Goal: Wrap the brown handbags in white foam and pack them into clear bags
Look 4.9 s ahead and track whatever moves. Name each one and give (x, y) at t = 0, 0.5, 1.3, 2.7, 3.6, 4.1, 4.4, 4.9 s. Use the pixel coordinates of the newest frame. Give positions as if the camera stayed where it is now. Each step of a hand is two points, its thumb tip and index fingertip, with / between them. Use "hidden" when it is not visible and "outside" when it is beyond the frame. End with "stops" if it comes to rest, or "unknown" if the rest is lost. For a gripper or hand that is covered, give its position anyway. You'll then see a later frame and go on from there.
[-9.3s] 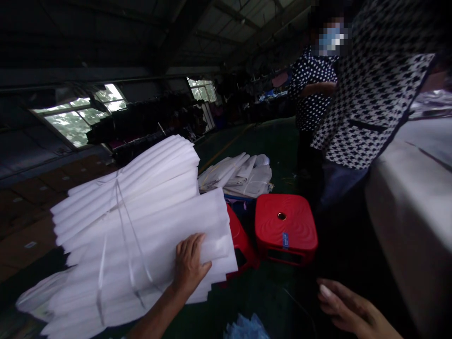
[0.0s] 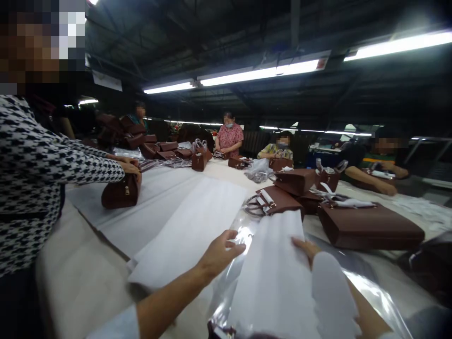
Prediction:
single white foam sheet: (274, 273) (276, 251) outside hidden hidden hidden outside outside
brown handbag: (237, 334) (237, 334) outside outside hidden outside outside outside
left hand: (246, 244)/(239, 235) (275, 239)/(280, 239) outside unknown
right hand: (291, 234)/(294, 244) (273, 249)/(268, 239) outside outside unknown

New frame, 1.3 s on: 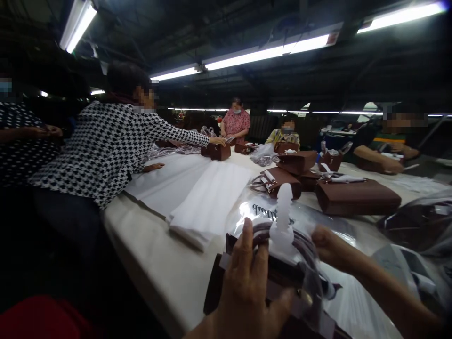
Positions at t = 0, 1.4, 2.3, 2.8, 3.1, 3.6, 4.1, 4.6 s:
single white foam sheet: (343, 301) (276, 332) (250, 317) (268, 330) (279, 308) (275, 258) (271, 241) (271, 237)
brown handbag: (265, 287) (269, 320) (262, 311) (267, 301) (272, 283) (272, 263) (268, 261) (267, 257)
left hand: (286, 289)/(268, 241) outside (244, 284)/(252, 290) (230, 283)/(244, 287) (240, 294)/(257, 296) (270, 309)/(289, 265) (298, 282)/(306, 252) (301, 273)/(307, 269)
right hand: (297, 251)/(295, 251) (304, 298)/(300, 272) (282, 315)/(259, 285) outside (315, 328)/(302, 311) (311, 275)/(307, 282) outside (302, 302)/(302, 301)

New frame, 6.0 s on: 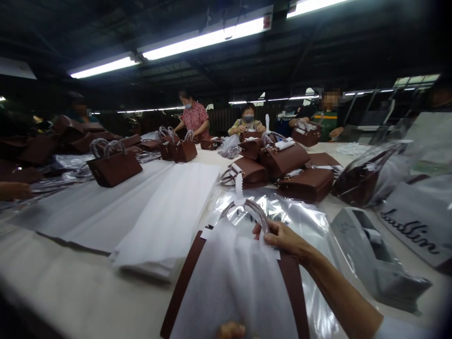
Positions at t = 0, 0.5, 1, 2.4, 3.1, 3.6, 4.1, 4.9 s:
single white foam sheet: (237, 282) (223, 284) (234, 298) (246, 274) (240, 266) (232, 263) (232, 259) (231, 258)
brown handbag: (237, 292) (226, 287) (235, 303) (244, 279) (241, 273) (230, 267) stops
piece of clear tape: hidden hidden hidden hidden hidden hidden (408, 284) (270, 327)
right hand: (263, 238)/(254, 234) (229, 241)/(223, 227) (230, 249)/(224, 232) (288, 322)/(290, 311) (336, 312)/(336, 293) unknown

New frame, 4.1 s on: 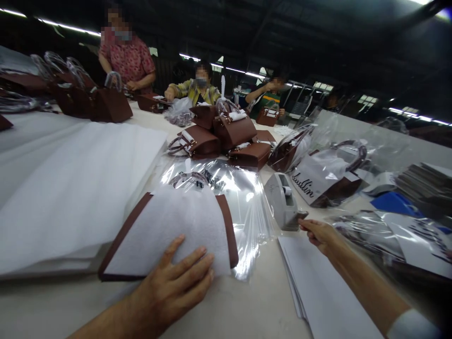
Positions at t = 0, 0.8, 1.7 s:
single white foam sheet: (175, 231) (175, 230) (166, 239)
brown handbag: (172, 237) (176, 236) (161, 248)
piece of clear tape: (299, 218) (212, 278) hidden
left hand: (198, 287)/(214, 280) (203, 290)/(212, 284) (170, 327)/(180, 319)
right hand: (300, 221)/(305, 227) (210, 269)/(215, 285) (183, 270)/(184, 244)

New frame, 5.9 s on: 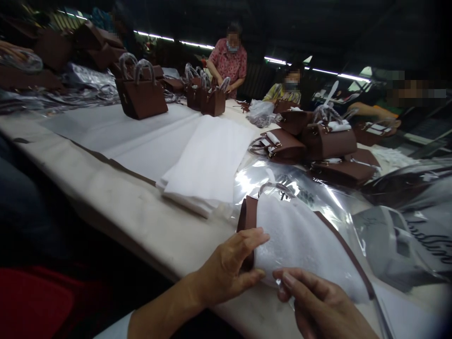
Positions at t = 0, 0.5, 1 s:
left hand: (263, 277)/(269, 239) (262, 271)/(280, 257) (272, 279)/(280, 259)
right hand: (279, 273)/(278, 297) (282, 294)/(287, 290) (279, 298)/(279, 304)

